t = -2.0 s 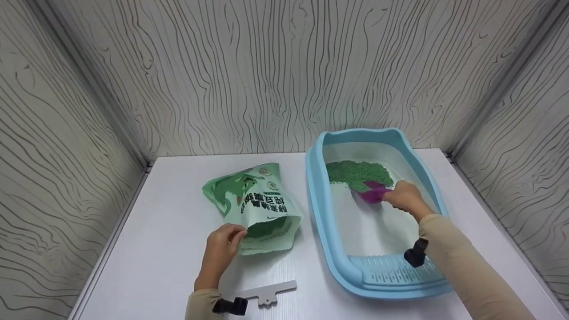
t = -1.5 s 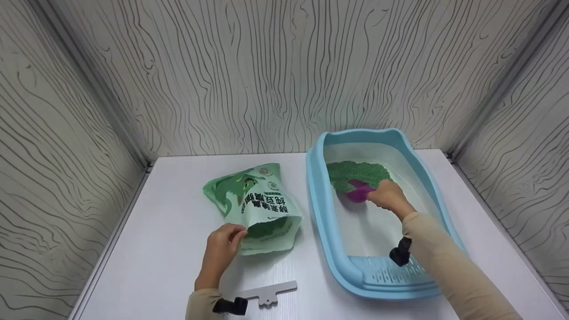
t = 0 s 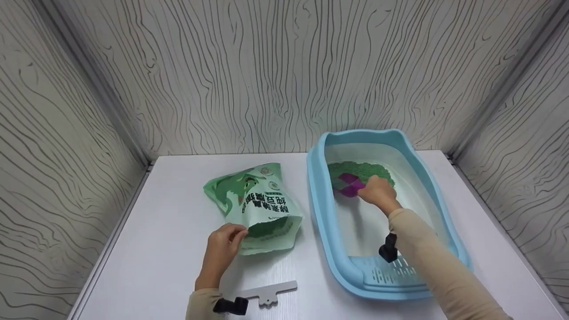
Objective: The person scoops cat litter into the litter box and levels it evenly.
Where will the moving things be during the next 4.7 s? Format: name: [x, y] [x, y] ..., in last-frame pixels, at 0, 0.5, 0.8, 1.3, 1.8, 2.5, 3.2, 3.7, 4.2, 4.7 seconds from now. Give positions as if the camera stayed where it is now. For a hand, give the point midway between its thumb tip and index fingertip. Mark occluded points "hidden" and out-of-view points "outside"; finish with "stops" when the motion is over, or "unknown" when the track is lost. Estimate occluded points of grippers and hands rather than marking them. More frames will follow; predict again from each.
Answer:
purple plastic scoop: [352, 186] [380, 184] [397, 185] [408, 184] [408, 177] [406, 176] [401, 182] [398, 184] [393, 182] [386, 181]
right hand: [373, 199] [398, 200] [413, 201] [423, 200] [422, 201] [425, 203] [419, 208] [412, 208] [404, 206] [394, 206]

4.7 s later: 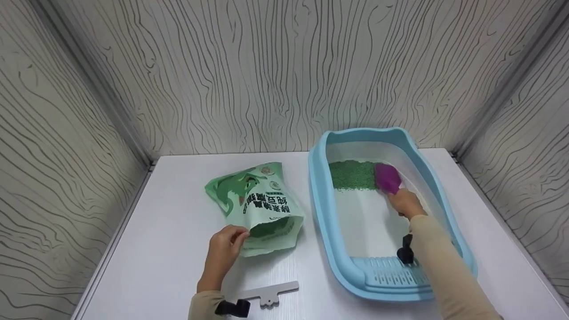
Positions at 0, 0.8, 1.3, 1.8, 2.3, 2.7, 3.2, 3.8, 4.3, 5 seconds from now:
purple plastic scoop: [389, 180] [379, 178] [364, 176] [352, 177] [339, 177] [338, 183] [353, 178] [388, 180] [383, 179] [385, 183]
right hand: [397, 206] [389, 205] [376, 203] [365, 205] [354, 202] [357, 205] [378, 204] [406, 202] [402, 199] [403, 207]

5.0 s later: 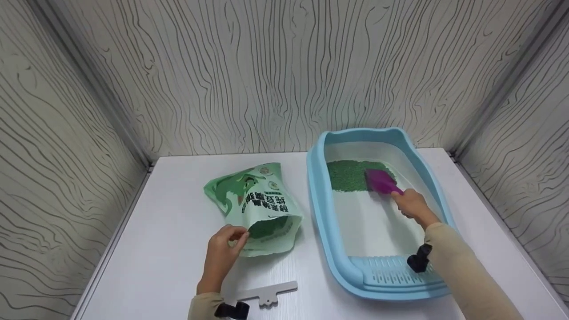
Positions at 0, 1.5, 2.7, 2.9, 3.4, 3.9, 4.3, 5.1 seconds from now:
purple plastic scoop: [383, 183] [375, 201] [369, 210] [366, 212] [349, 222] [328, 240] [317, 251] [298, 271]
left hand: [255, 241] [246, 255] stops
right hand: [401, 206] [403, 231] [406, 249] [403, 252] [388, 260] [370, 274] [360, 284] [338, 300]

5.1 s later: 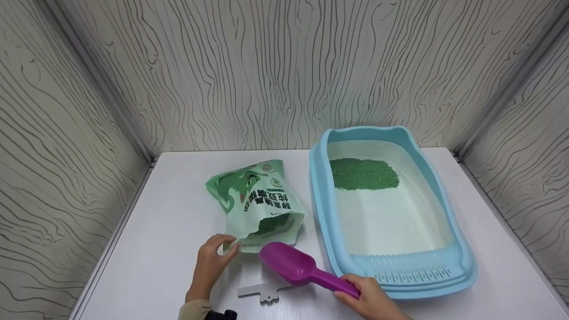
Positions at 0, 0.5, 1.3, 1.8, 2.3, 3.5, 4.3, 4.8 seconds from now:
purple plastic scoop: [300, 268] [289, 273] [273, 273] [264, 271] stops
left hand: [245, 250] [245, 250] [245, 250] [245, 250] [245, 250] [240, 256] [228, 254] [216, 253]
right hand: [339, 298] [328, 303] [309, 299] [304, 290] [306, 282] [299, 264] [307, 229] [300, 234]

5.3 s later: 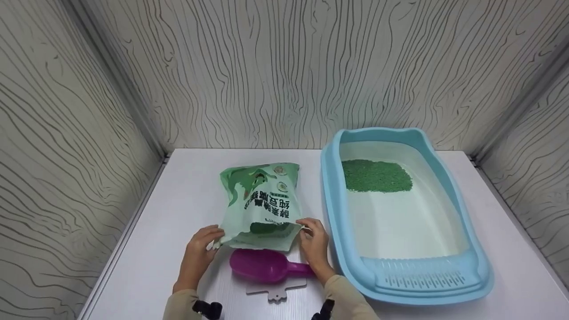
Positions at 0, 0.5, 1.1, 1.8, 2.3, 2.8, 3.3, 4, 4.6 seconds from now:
left hand: [227, 247] [225, 244] [220, 239] [219, 236] [219, 237] [220, 237] [228, 238] stops
right hand: [306, 233] [311, 230] [314, 229] [313, 226] [315, 225] [305, 229] [306, 227] [308, 227] [305, 235]

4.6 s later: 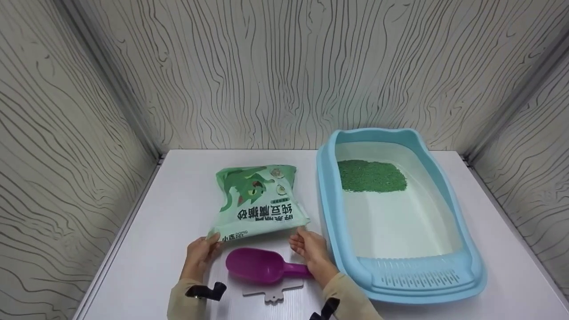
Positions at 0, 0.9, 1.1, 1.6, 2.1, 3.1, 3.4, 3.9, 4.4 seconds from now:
gray bag sealing clip: [273, 290] [273, 290] [273, 290] [270, 291] [270, 296] [273, 304] [273, 306] [270, 297] [267, 273]
left hand: [225, 244] [226, 244] [226, 244] [227, 245] [230, 246] [236, 245] stops
right hand: [302, 238] [281, 281] [281, 302] [279, 309] [278, 312] [283, 307] [283, 307] [283, 304] [282, 281]

